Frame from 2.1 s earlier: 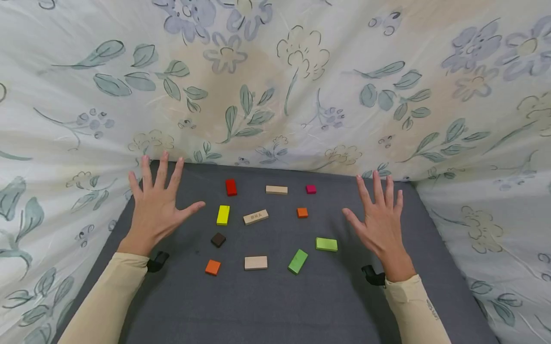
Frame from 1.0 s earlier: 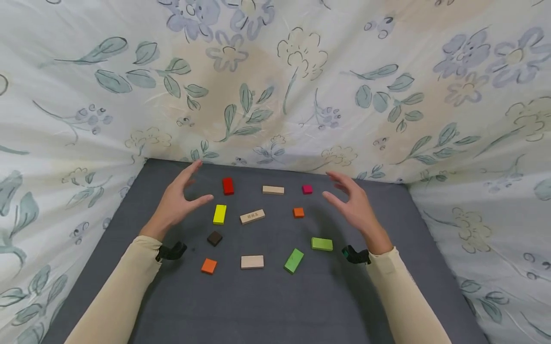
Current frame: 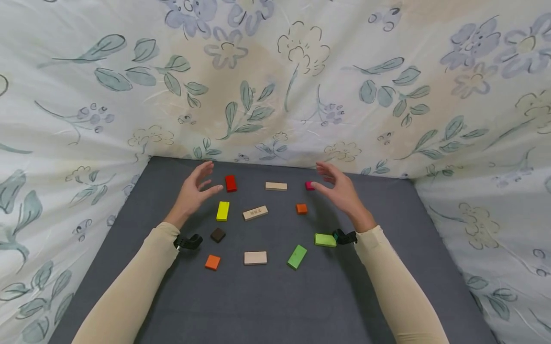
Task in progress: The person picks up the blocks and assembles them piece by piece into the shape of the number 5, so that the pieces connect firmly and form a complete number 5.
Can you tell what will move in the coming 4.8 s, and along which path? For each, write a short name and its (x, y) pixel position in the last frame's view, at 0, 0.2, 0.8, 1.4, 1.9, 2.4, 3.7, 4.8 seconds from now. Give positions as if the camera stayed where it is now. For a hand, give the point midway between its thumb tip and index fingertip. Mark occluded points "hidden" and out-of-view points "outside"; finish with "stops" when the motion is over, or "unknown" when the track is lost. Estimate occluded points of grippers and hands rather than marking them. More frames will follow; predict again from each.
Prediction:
red rectangular block: (231, 183) (231, 183) (231, 183) (231, 183) (231, 183) (231, 183) (231, 181) (247, 182)
left hand: (217, 174) (218, 175) (226, 173) (230, 176) (232, 177) (233, 180) (236, 182) (252, 184)
right hand: (315, 173) (313, 173) (305, 175) (301, 178) (295, 181) (291, 183) (282, 184) (282, 184)

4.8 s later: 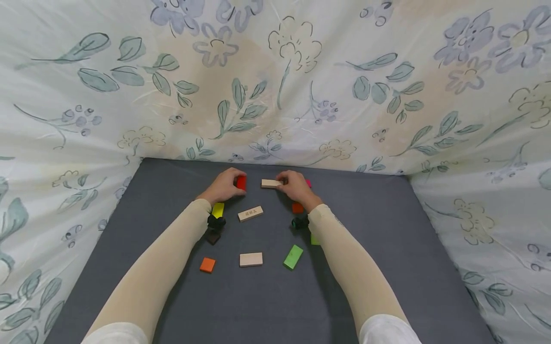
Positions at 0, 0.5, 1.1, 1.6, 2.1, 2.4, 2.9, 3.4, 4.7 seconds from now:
red rectangular block: (241, 183) (252, 184) (255, 184) (254, 184) (254, 184) (254, 184) (254, 183) (254, 183) hidden
left hand: (247, 184) (258, 185) (260, 185) stops

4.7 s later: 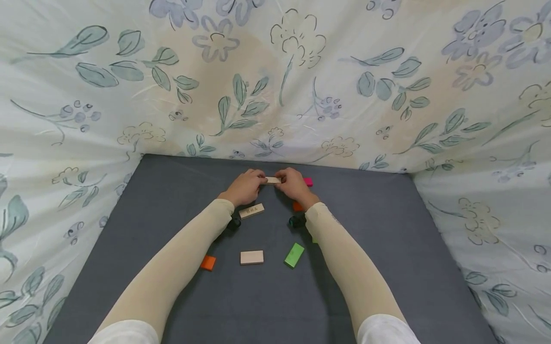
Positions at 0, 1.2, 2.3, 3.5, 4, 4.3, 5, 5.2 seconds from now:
small magenta block: (309, 182) hidden (306, 182) (298, 179) (292, 178) (288, 179) stops
right hand: (275, 181) (296, 172) (308, 181) (300, 180) (293, 178) (289, 180) (285, 182) (284, 182)

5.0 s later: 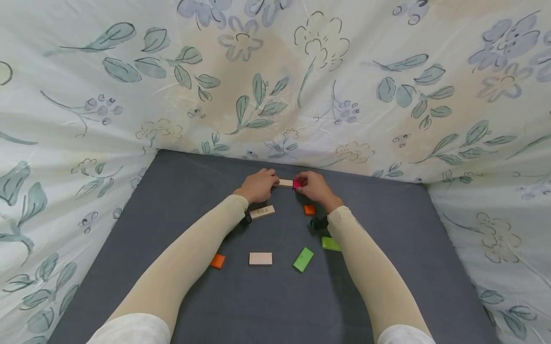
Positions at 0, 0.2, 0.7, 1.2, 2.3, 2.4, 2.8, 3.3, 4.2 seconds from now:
left hand: (276, 187) (276, 187) (277, 189) (281, 184) (236, 185) (232, 192) (229, 203) (229, 205) (230, 207)
right hand: (297, 185) (296, 185) (296, 185) (296, 185) (286, 176) (284, 178) (277, 184) stops

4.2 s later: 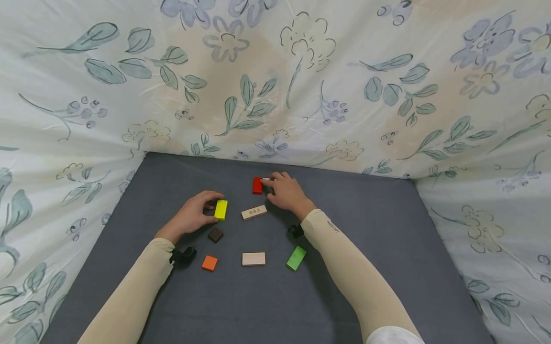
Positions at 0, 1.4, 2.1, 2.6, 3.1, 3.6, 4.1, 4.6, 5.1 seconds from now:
yellow rectangular block: (220, 209) (234, 200) (253, 198) (254, 199) (255, 201) stops
left hand: (221, 209) (236, 200) (256, 198) (258, 200) (260, 203) (260, 202) (261, 203) (261, 204) (261, 197)

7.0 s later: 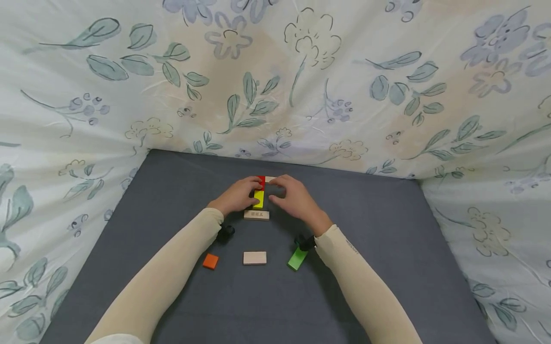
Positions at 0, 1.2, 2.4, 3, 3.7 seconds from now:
wooden block with printed markings: (257, 215) (256, 214) (273, 203) stops
right hand: (270, 192) (263, 217) (280, 205) stops

